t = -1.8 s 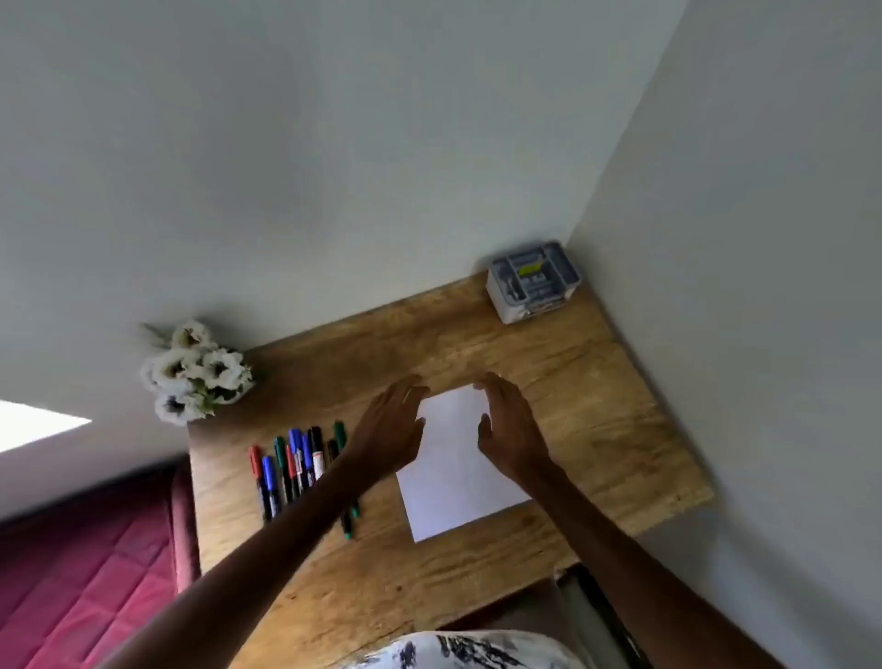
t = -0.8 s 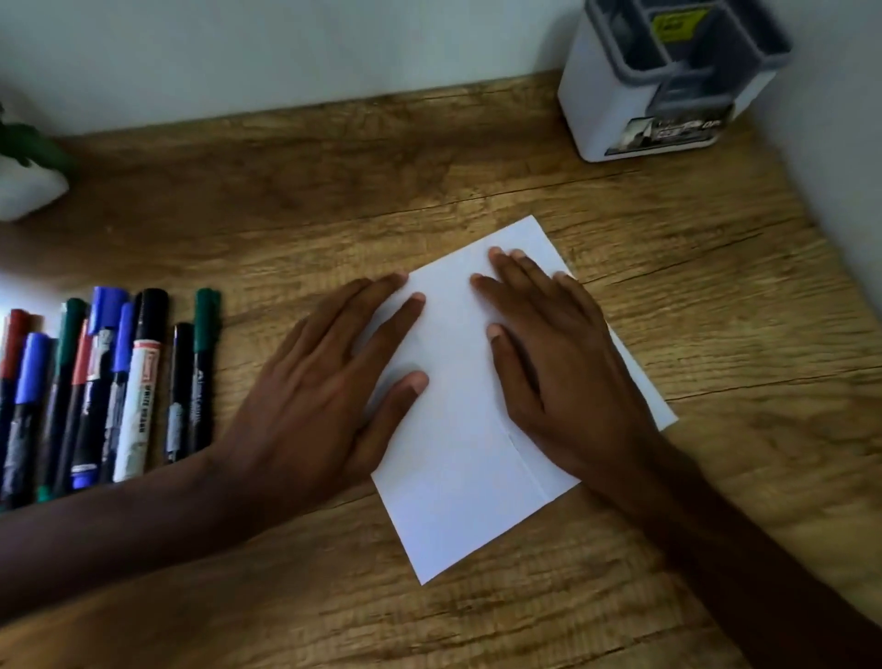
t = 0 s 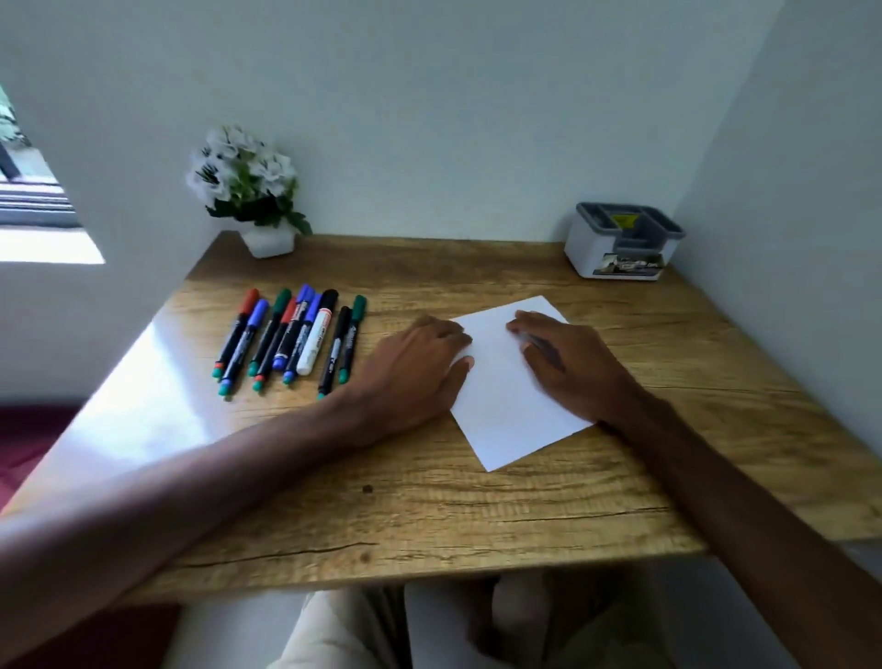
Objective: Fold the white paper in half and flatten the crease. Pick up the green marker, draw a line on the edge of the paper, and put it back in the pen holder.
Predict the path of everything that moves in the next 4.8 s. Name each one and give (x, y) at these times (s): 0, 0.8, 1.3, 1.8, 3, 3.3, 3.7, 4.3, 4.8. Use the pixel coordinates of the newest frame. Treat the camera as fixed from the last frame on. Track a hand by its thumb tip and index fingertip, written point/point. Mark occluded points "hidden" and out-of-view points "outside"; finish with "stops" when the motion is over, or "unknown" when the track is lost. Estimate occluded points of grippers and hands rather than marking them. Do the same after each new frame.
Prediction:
white paper: (515, 377) (515, 377) (515, 377) (510, 388) (519, 361) (506, 358) stops
green marker: (351, 338) (351, 338) (352, 347) (405, 280) (518, 292) (503, 297) (494, 326) (496, 336) (541, 297)
green marker cap: (358, 309) (358, 309) hidden hidden (483, 323) (462, 323) (469, 330) (466, 332) (452, 308)
left hand: (469, 355)/(470, 330) (475, 388)/(472, 381) (473, 386)/(468, 392) (454, 397)/(447, 366) (502, 372)/(462, 358) (452, 327)/(455, 323) (448, 324)/(451, 327) (449, 325)/(456, 323) (436, 305)/(443, 314)
right hand: (528, 348)/(512, 327) (385, 316)/(368, 303) (362, 337)/(341, 328) (403, 283)/(390, 278) (517, 293)/(511, 280) (516, 286)/(502, 282) (471, 330)/(462, 312) (474, 333)/(464, 309) (542, 278)/(511, 273)

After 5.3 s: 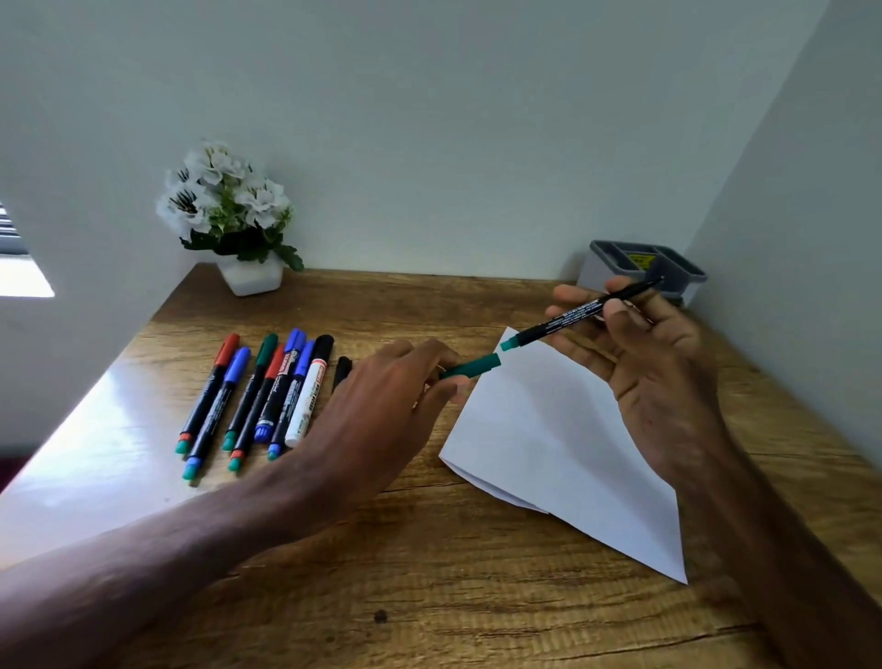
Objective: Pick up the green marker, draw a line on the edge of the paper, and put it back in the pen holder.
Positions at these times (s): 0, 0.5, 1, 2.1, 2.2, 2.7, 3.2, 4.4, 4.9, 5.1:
white paper: (568, 444) (568, 444) (568, 444) (573, 451) (571, 454) (555, 423) (555, 440) (543, 451) stops
green marker: (579, 313) (578, 316) (584, 352) (586, 384) (599, 399) (585, 440) (564, 435) (568, 450) stops
green marker cap: (473, 367) (474, 368) (470, 364) (456, 407) (458, 403) (462, 432) (455, 434) (452, 426) stops
left hand: (462, 377)/(466, 370) (463, 378)/(465, 373) (463, 370)/(474, 340) (475, 445)/(492, 398) (475, 456)/(490, 398) (489, 490)/(494, 430) (465, 472)/(496, 432) (471, 463)/(502, 423) stops
right hand: (607, 305)/(599, 284) (604, 309)/(593, 289) (595, 313)/(567, 296) (537, 373)/(508, 378) (548, 389)/(518, 389) (511, 461)/(495, 441) (482, 458)/(485, 469) (480, 482)/(484, 482) (486, 477)/(486, 481) (487, 474)/(487, 480)

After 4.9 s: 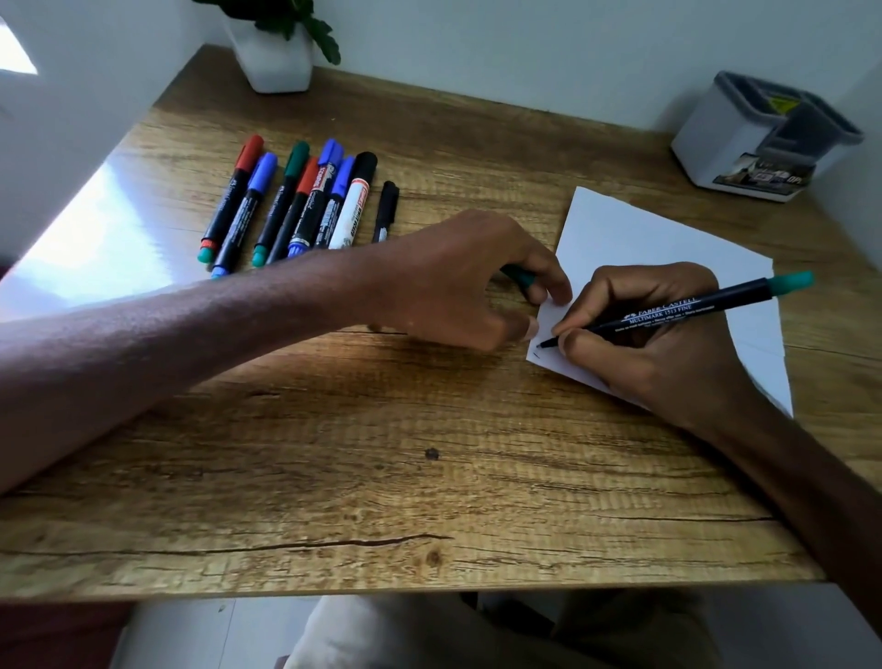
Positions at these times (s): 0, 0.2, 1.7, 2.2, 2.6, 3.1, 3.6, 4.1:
green marker: (678, 310) (675, 310) (673, 297) (681, 303) (674, 311) (723, 281) (729, 248) (705, 256)
green marker cap: (521, 277) (520, 277) (519, 276) (519, 274) (519, 276) (519, 271) (532, 220) (540, 202)
left hand: (537, 318)/(577, 283) (536, 320)/(577, 283) (538, 317)/(581, 284) (535, 319)/(571, 278) (536, 319)/(572, 278) (532, 311)/(569, 259) (526, 218)/(567, 214) (535, 192)/(552, 172)
right hand: (557, 336)/(556, 340) (558, 333)/(558, 340) (558, 311)/(562, 323) (562, 320)/(562, 333) (553, 329)/(556, 335) (602, 280)/(600, 289) (674, 235)/(638, 216) (674, 234)/(655, 195)

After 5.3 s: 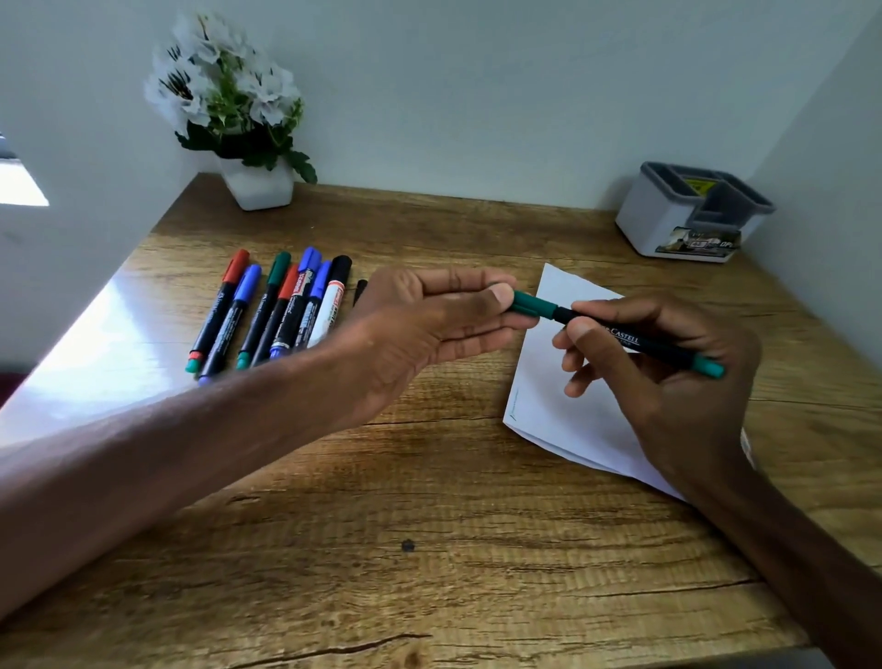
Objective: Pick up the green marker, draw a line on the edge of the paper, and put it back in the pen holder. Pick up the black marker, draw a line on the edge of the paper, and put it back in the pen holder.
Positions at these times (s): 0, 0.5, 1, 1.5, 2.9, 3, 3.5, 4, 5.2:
green marker: (620, 335) (600, 314) (661, 256) (734, 134) (693, 180) stops
green marker cap: (529, 305) (527, 288) (661, 205) (760, 96) (697, 177) stops
black marker: (360, 304) (360, 304) (360, 304) (360, 304) (360, 304) (359, 297) (390, 304) (420, 311) (542, 324)
black marker cap: (361, 295) (361, 295) (361, 295) (361, 295) (361, 295) (362, 294) (405, 294) (447, 294) (512, 308)
white marker with black cap: (329, 302) (329, 302) (329, 302) (329, 302) (329, 302) (346, 276) (389, 266) (375, 278) (375, 278)
thin blue marker: (311, 308) (311, 308) (311, 308) (311, 308) (326, 281) (327, 280) (372, 263) (352, 288) (352, 288)
thick blue marker: (295, 303) (295, 303) (295, 303) (295, 303) (295, 303) (307, 285) (320, 305) stops
left hand: (500, 302)/(509, 291) (505, 284)/(510, 272) (591, 240)/(577, 205) (561, 323)/(559, 282) (422, 349)/(386, 280) (421, 356)/(387, 283) (461, 329)/(455, 262) (439, 324)/(432, 289) (499, 348)/(497, 282)
right hand: (579, 328)/(575, 307) (576, 315)/(573, 288) (654, 255)/(648, 240) (733, 138)/(738, 117) (546, 342)/(533, 341) (545, 340)/(535, 342) (541, 343)/(531, 344) (538, 336)/(527, 334) (539, 315)/(518, 286)

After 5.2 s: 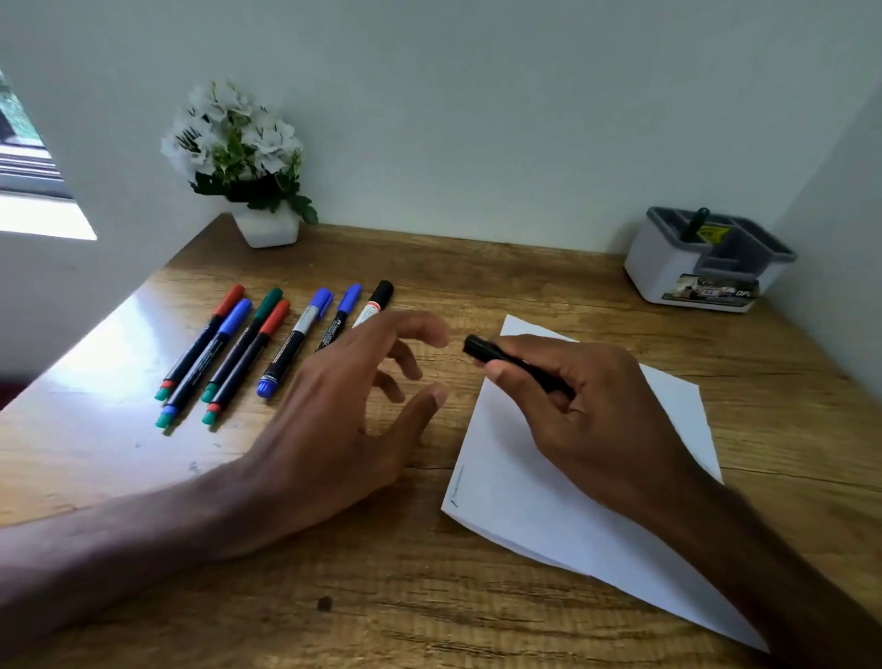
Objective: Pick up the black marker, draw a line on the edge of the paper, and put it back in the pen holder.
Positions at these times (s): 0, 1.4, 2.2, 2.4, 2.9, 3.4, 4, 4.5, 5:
black marker: (524, 370) (604, 402) (584, 422) (568, 431) (565, 430) (565, 426) (568, 415) (573, 408) (623, 365)
black marker cap: (489, 352) (431, 350) (438, 379) (434, 382) (433, 381) (433, 382) (435, 381) (434, 383) (433, 325)
left hand: (448, 395)/(451, 327) (448, 383)/(449, 373) (462, 503)/(469, 387) (464, 506)/(468, 418) (460, 502)/(444, 409) (461, 505)/(442, 409) (462, 504)/(444, 415) (462, 504)/(442, 414) (426, 344)/(464, 343)
right hand: (495, 363)/(480, 331) (548, 377)/(523, 376) (499, 450)/(492, 453) (486, 458)/(479, 463) (479, 465)/(479, 469) (485, 452)/(480, 461) (486, 434)/(487, 447) (495, 428)/(491, 440) (574, 358)/(540, 343)

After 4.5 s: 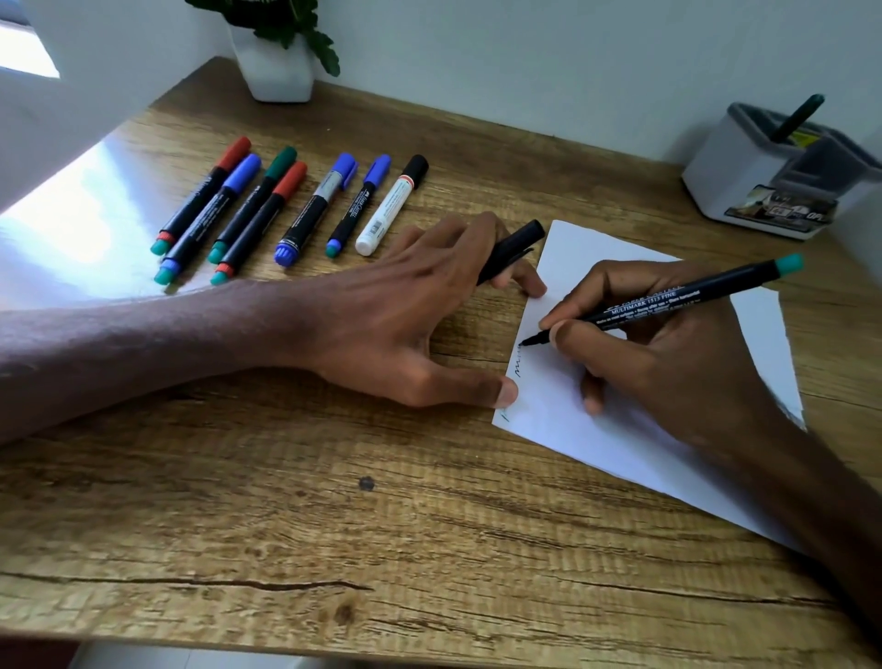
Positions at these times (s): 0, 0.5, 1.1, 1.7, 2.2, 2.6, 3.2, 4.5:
black marker: (663, 301) (749, 247) (732, 236) (716, 254) (644, 275) (634, 273) (838, 158) hidden
black marker cap: (513, 248) (508, 183) (508, 223) (514, 239) (521, 264) (541, 259) outside hidden
left hand: (524, 395)/(515, 289) (500, 203)/(537, 216) (505, 241)/(511, 206) (503, 250)/(511, 214) (514, 264)/(528, 226) (520, 263)/(531, 225) (660, 261)/(657, 228) (623, 254)/(624, 251)
right hand: (553, 324)/(551, 334) (676, 240)/(632, 222) (704, 229)/(702, 188) (677, 251)/(672, 219) (615, 281)/(626, 250) (611, 277)/(619, 248) (832, 149)/(862, 116) (861, 81)/(852, 80)

